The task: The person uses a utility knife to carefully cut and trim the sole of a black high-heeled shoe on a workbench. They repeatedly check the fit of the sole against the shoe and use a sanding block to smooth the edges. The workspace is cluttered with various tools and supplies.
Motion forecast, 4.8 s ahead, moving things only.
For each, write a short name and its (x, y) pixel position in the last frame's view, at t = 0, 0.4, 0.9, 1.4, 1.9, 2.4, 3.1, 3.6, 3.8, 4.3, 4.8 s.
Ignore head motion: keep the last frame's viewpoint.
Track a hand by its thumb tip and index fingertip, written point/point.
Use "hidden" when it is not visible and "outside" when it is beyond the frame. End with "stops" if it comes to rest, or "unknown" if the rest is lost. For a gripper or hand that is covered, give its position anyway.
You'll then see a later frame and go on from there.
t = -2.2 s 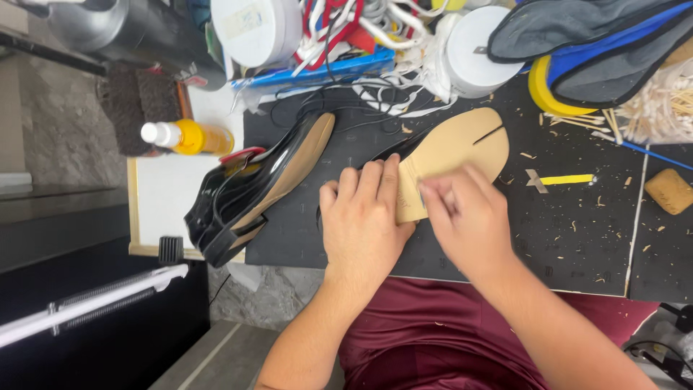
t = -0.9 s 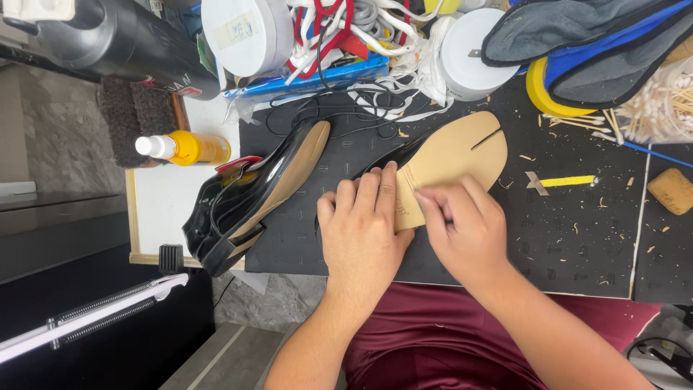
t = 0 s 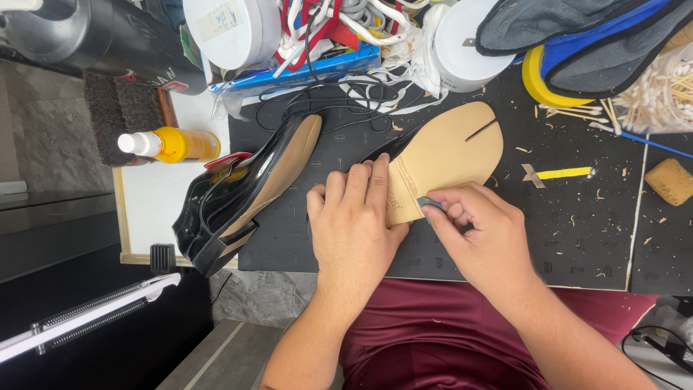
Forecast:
black patent split-toe shoe with tan sole: (412, 171) (410, 167) (411, 169) (411, 171) (410, 169) (399, 176) (412, 170) (411, 170) (398, 175) (398, 175) (409, 163)
small gray sandpaper piece: (428, 203) (402, 165) (409, 181) (419, 202) (415, 196) (393, 153) (427, 193) (415, 196) (397, 159) (397, 158) (405, 174)
right hand: (430, 211)/(433, 196) (408, 171)/(415, 167) (412, 185)/(418, 181) (422, 205)/(425, 199) (420, 202)/(424, 196) (399, 156)/(406, 154) (434, 202)/(437, 194) (420, 200)/(424, 196) (403, 161)/(410, 159) (403, 160)/(408, 157) (411, 175)/(415, 171)

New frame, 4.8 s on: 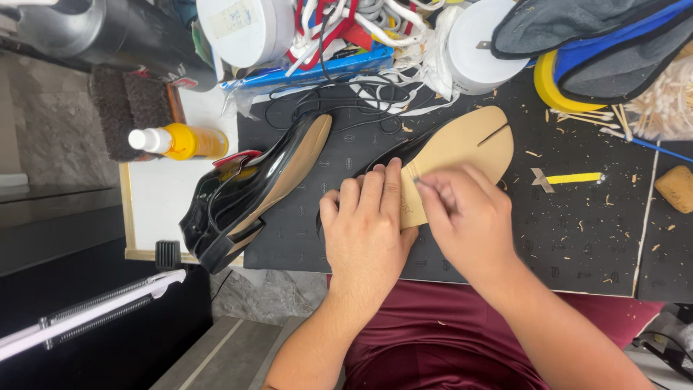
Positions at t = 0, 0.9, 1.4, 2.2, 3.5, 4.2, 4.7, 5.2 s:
black patent split-toe shoe with tan sole: (422, 170) (423, 176) (419, 176) (482, 213) (463, 203) (453, 198) (429, 184) (428, 163)
small gray sandpaper piece: (418, 181) (430, 207) (429, 215) (643, 220) (594, 210) (571, 210) (553, 211) (547, 219)
left hand: (406, 229)/(393, 159) (407, 228)/(394, 161) (408, 224)/(389, 158) (435, 270)/(456, 174) (426, 259)/(449, 168) (419, 256)/(444, 160) (407, 231)/(426, 156) (356, 208)/(369, 128)
right hand: (424, 183)/(428, 178) (433, 211)/(436, 205) (433, 220)/(436, 213) (666, 213)/(639, 216) (606, 201)/(592, 195) (586, 197)/(573, 200) (566, 197)/(561, 193) (557, 207)/(557, 207)

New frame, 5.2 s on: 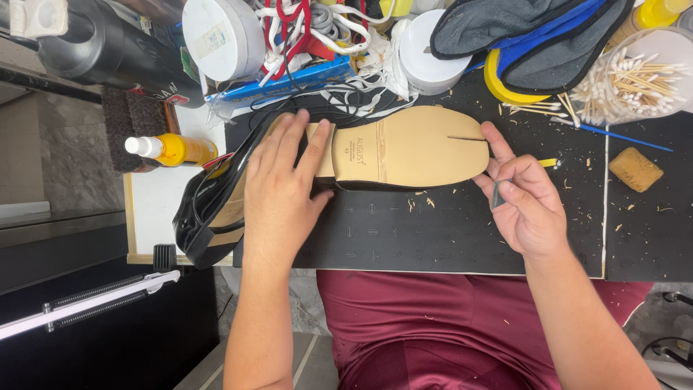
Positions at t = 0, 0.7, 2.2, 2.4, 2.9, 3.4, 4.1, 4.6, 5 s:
black patent split-toe shoe with tan sole: (384, 151) (406, 179) (377, 159) (378, 175) (372, 172) (378, 187) (338, 215) (294, 214) (264, 213)
black patent split-toe shoe with tan sole: (225, 192) (225, 192) (225, 192) (225, 192) (225, 192) (225, 192) (223, 186) (329, 149) (402, 189)
small gray sandpaper piece: (498, 195) (525, 191) (504, 199) (451, 213) (405, 226) (444, 185) (413, 199) (457, 181) (493, 166)
left hand: (327, 197)/(327, 122) (349, 234)/(343, 158) (331, 225)/(331, 173) (333, 242)/(311, 180) (340, 238)/(311, 180) (331, 262)/(329, 220) (228, 245)/(148, 204) (276, 260)/(233, 178) (339, 257)/(318, 183)
right hand: (506, 184)/(504, 183) (539, 180)/(532, 178) (515, 191)/(512, 182) (454, 204)/(460, 200) (410, 223)/(416, 223) (448, 181)/(453, 177) (422, 188)/(424, 184) (342, 180)/(337, 162) (530, 139)/(509, 116)

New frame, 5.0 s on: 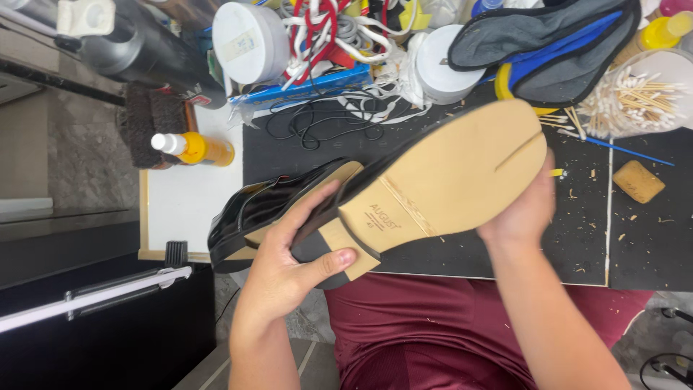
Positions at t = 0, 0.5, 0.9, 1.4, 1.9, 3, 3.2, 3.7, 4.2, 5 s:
black patent split-toe shoe with tan sole: (276, 211) (276, 211) (288, 213) (277, 176) (258, 193) (383, 132) (382, 131) (381, 130) (381, 130) (326, 144)
black patent split-toe shoe with tan sole: (417, 193) (455, 194) (449, 194) (450, 198) (443, 197) (423, 206) (420, 205) (419, 205) (420, 206) (423, 211)
small gray sandpaper piece: (503, 173) (549, 156) (545, 155) (547, 157) (540, 157) (519, 166) (513, 167) (512, 168) (513, 170) (517, 174)
left hand: (358, 256)/(337, 185) (383, 213)/(381, 184) (320, 247)/(267, 189) (280, 209)/(235, 160) (250, 239)/(196, 194) (319, 144)/(330, 148) (318, 144)/(330, 146) (317, 143)/(329, 146) (318, 143)/(328, 145) (269, 175)/(273, 149)
right hand: (538, 149)/(518, 127) (567, 145)/(570, 152) (563, 142)/(566, 147) (566, 146)/(568, 152) (558, 145)/(559, 153) (533, 155)/(538, 161) (526, 156)/(534, 163) (525, 157)/(532, 164) (526, 159)/(533, 166) (531, 163)/(538, 171)

